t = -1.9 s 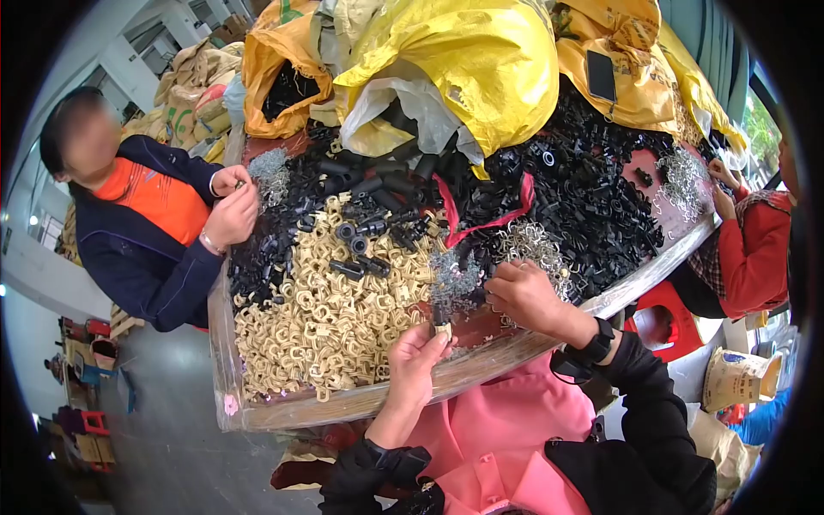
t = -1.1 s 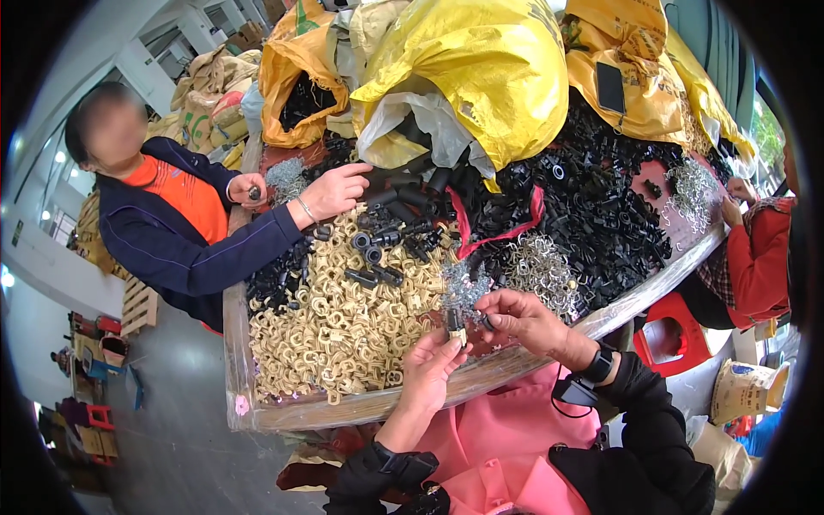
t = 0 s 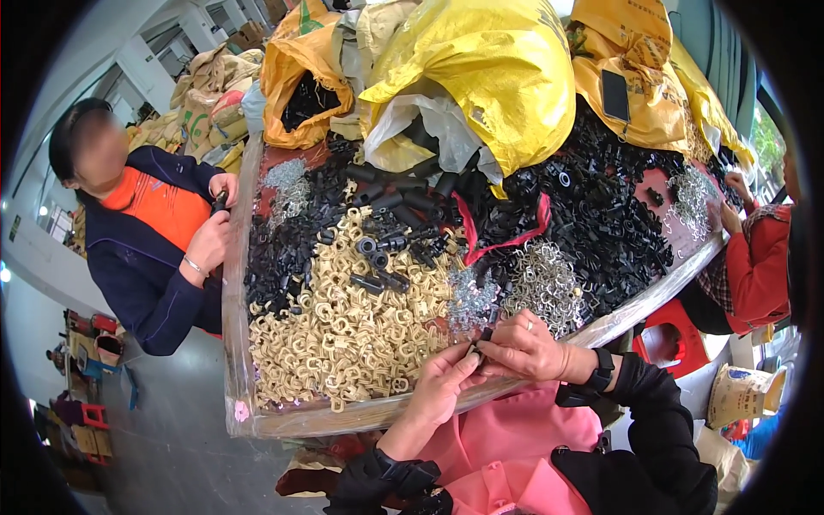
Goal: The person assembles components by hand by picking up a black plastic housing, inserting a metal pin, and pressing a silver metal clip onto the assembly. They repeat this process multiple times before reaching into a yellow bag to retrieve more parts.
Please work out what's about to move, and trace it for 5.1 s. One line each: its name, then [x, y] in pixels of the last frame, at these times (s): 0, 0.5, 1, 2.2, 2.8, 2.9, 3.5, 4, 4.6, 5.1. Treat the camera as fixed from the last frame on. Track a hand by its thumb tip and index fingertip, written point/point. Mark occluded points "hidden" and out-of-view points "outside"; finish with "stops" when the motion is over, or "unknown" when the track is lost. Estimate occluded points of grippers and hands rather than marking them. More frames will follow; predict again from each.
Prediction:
black plastic housing with beige clip: [479, 345] [444, 335] [433, 329] [468, 357] hidden hidden hidden hidden hidden hidden
black plastic housing: [393, 281] [393, 281] [393, 281] [393, 281] [393, 281] [393, 281] [409, 312] [425, 342] [463, 369] [472, 362]
black cylindrical sleeve: hidden hidden [457, 216] [493, 360] [553, 350] [584, 345] hidden hidden hidden hidden
left hand: [471, 353]/[481, 345] [435, 346]/[439, 329] [421, 344]/[422, 327] [467, 355]/[462, 331] [486, 360]/[479, 335] [487, 357]/[479, 334] [403, 283]/[394, 274] [404, 331]/[417, 329] [480, 367]/[474, 359] [494, 355]/[487, 356]
right hand: [493, 365]/[486, 343] [463, 194]/[448, 179] [466, 235]/[457, 208] [486, 359]/[470, 331] [545, 377]/[530, 339] [579, 357]/[570, 333] [595, 343]/[595, 329] [497, 351]/[499, 344] [491, 367]/[487, 367] [500, 352]/[499, 362]

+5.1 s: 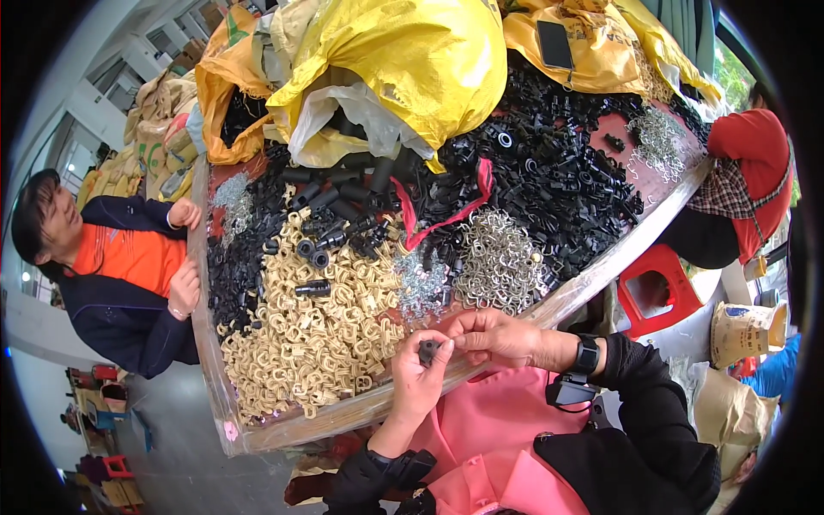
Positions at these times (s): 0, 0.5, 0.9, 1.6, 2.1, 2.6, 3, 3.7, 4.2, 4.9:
black plastic housing: [427, 351] [443, 340] [450, 351] [453, 349] [452, 347] [455, 338] [445, 340] [450, 333] [449, 336] [460, 342]
silver metal clip: hidden hidden hidden hidden hidden hidden [504, 253] [467, 329] [469, 339] [467, 347]
left hand: [450, 341]/[444, 342] [433, 343]/[439, 323] [441, 352]/[455, 335] [448, 352]/[457, 341] [438, 351]/[454, 343] [440, 346]/[454, 337] [433, 346]/[446, 336] [438, 344]/[453, 327] [433, 343]/[450, 330] [452, 352]/[464, 336]
right hand: [455, 337]/[457, 347] [465, 351]/[465, 341] [468, 360]/[460, 348] [463, 361]/[461, 352] [508, 284]/[506, 275] [505, 274]/[507, 269] [504, 258]/[508, 258] [475, 333]/[478, 337] [482, 338]/[482, 332] [478, 349]/[479, 343]

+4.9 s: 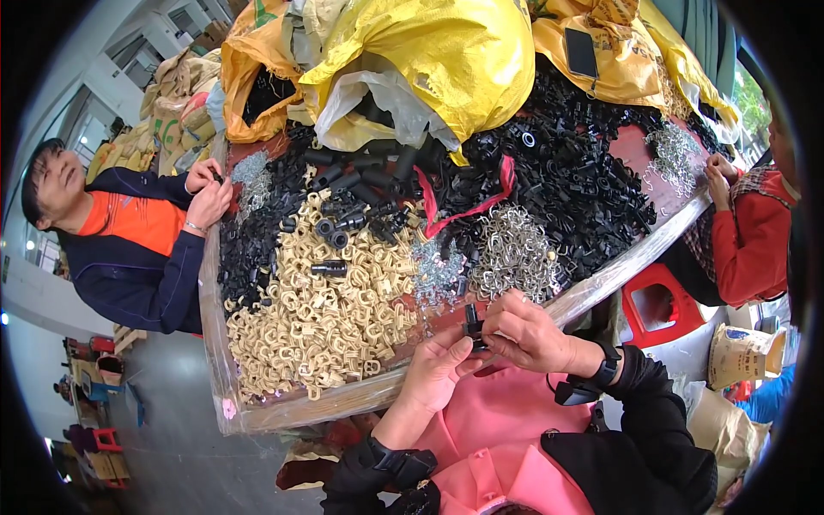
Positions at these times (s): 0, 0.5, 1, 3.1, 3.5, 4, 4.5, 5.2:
black plastic housing: [474, 331] [457, 330] [417, 332] [441, 326] [452, 331] [455, 335] [451, 330] [446, 333]
beige plastic clip: hidden hidden hidden [454, 320] [457, 330] [455, 338] [452, 334] [447, 337]
silver metal clip: [480, 337] [460, 336] [420, 337] hidden hidden hidden hidden hidden
left hand: [465, 340]/[477, 327] [449, 342]/[457, 330] [414, 344]/[420, 331] [432, 337]/[441, 321] [435, 340]/[449, 330] [443, 341]/[454, 335] [441, 339]/[454, 329] [439, 341]/[448, 332]
right hand: [491, 339]/[493, 333] [502, 335]/[504, 322] [482, 298]/[475, 288] [463, 306]/[466, 310] [464, 324]/[466, 319] [473, 325]/[475, 316] [557, 244]/[560, 236] [559, 242]/[561, 235]

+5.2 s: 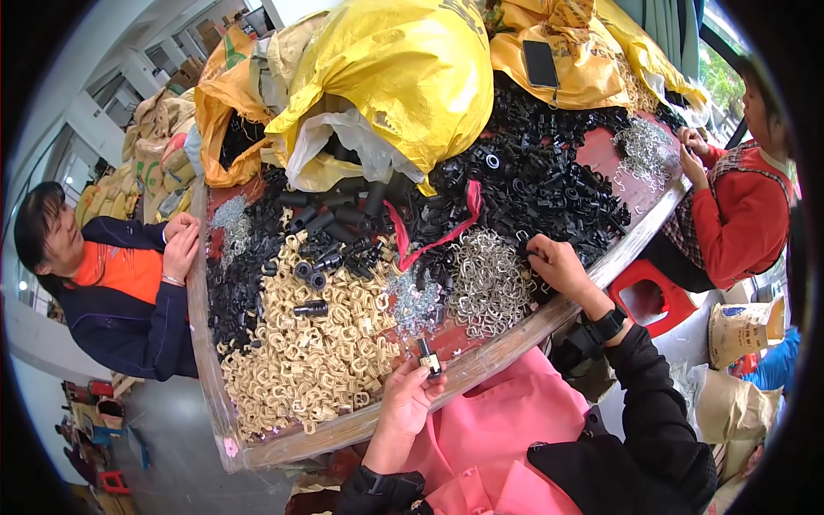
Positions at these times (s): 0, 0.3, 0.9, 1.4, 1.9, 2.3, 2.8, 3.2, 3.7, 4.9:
black plastic housing: [429, 360] [429, 358] [440, 350] [446, 356] [408, 348] [395, 352] [381, 346] [425, 364] [421, 373] [419, 370]
black cylindrical sleeve: hidden hidden [348, 217] [348, 217] [348, 217] [352, 216] [384, 277] [445, 359] [452, 369] [446, 374]
small black plastic cover: [528, 255] [532, 260] [468, 345] [448, 353] hidden hidden hidden hidden hidden hidden
left hand: [423, 368]/[430, 359] [423, 369]/[430, 358] [435, 361]/[439, 347] [441, 364]/[450, 351] [398, 360]/[411, 347] [387, 363]/[395, 348] [370, 358]/[374, 341] [419, 368]/[420, 346] [432, 379]/[418, 353] [407, 367]/[453, 356]
right hand: [533, 258]/[535, 251] [534, 256]/[533, 250] [473, 351]/[457, 331] [457, 366]/[446, 346] [426, 317]/[418, 308] [363, 226]/[365, 212] [406, 286]/[377, 270] [463, 362]/[434, 351] [462, 373]/[438, 357] [452, 398]/[422, 352]

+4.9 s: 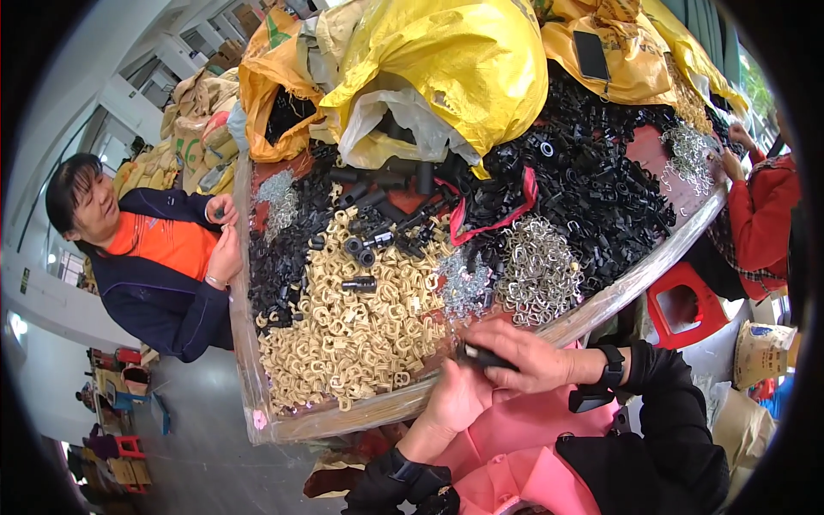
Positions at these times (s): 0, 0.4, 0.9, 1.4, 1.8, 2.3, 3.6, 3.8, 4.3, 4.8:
black plastic housing: hidden hidden hidden hidden hidden hidden [456, 276] [434, 326] [446, 343] [463, 342]
black cylindrical sleeve: [491, 359] [497, 372] [528, 384] [542, 396] hidden hidden hidden hidden hidden hidden
left hand: [452, 349]/[498, 341] [494, 365]/[495, 336] [456, 321]/[488, 305] [541, 376]/[539, 299] [517, 344]/[510, 316] [455, 322]/[442, 301] [457, 282]/[454, 266] [423, 327]/[420, 317] [423, 343]/[442, 338] [444, 346]/[462, 336]
right hand: [492, 384]/[469, 335] [491, 397]/[465, 337] [521, 399]/[501, 358] [538, 408]/[523, 384] [637, 355]/[642, 335] [627, 227]/[627, 211] [540, 304]/[534, 297] [513, 328]/[507, 322] [507, 314]/[502, 308] [507, 311]/[503, 307]

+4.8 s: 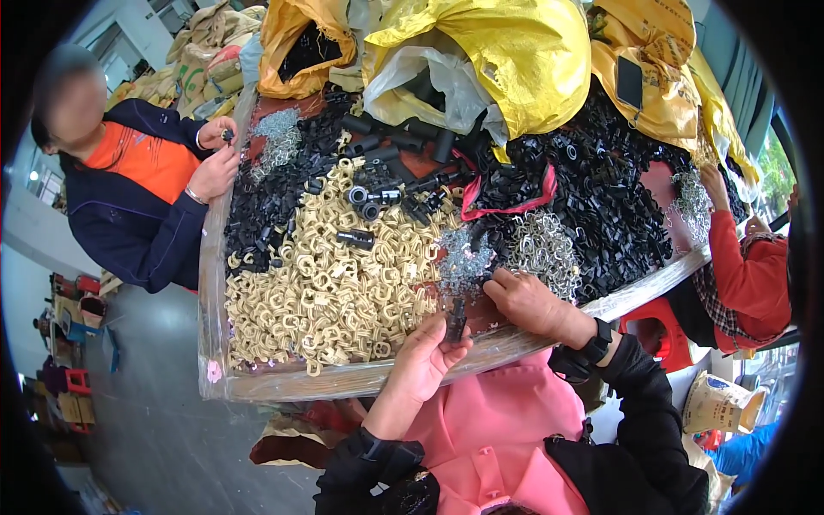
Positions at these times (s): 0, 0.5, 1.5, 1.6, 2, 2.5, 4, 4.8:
black plastic housing: [456, 322] [456, 321] [474, 328] [475, 329] [454, 312] [448, 313] [471, 325] [485, 338]
silver metal clip: hidden hidden hidden hidden hidden hidden [512, 308] [495, 327]
left hand: [436, 322]/[454, 316] [436, 323]/[456, 317] [459, 331]/[472, 319] [461, 331]/[473, 319] [437, 316]/[452, 309] [432, 316]/[450, 311] [458, 332]/[469, 321] [470, 344]/[485, 330]
right hand: [502, 299]/[499, 294] [502, 296]/[498, 290] [491, 345]/[484, 335] [489, 348]/[483, 338] [518, 323]/[516, 311] [549, 320]/[547, 313] [523, 314]/[518, 300] [498, 338]/[495, 337]

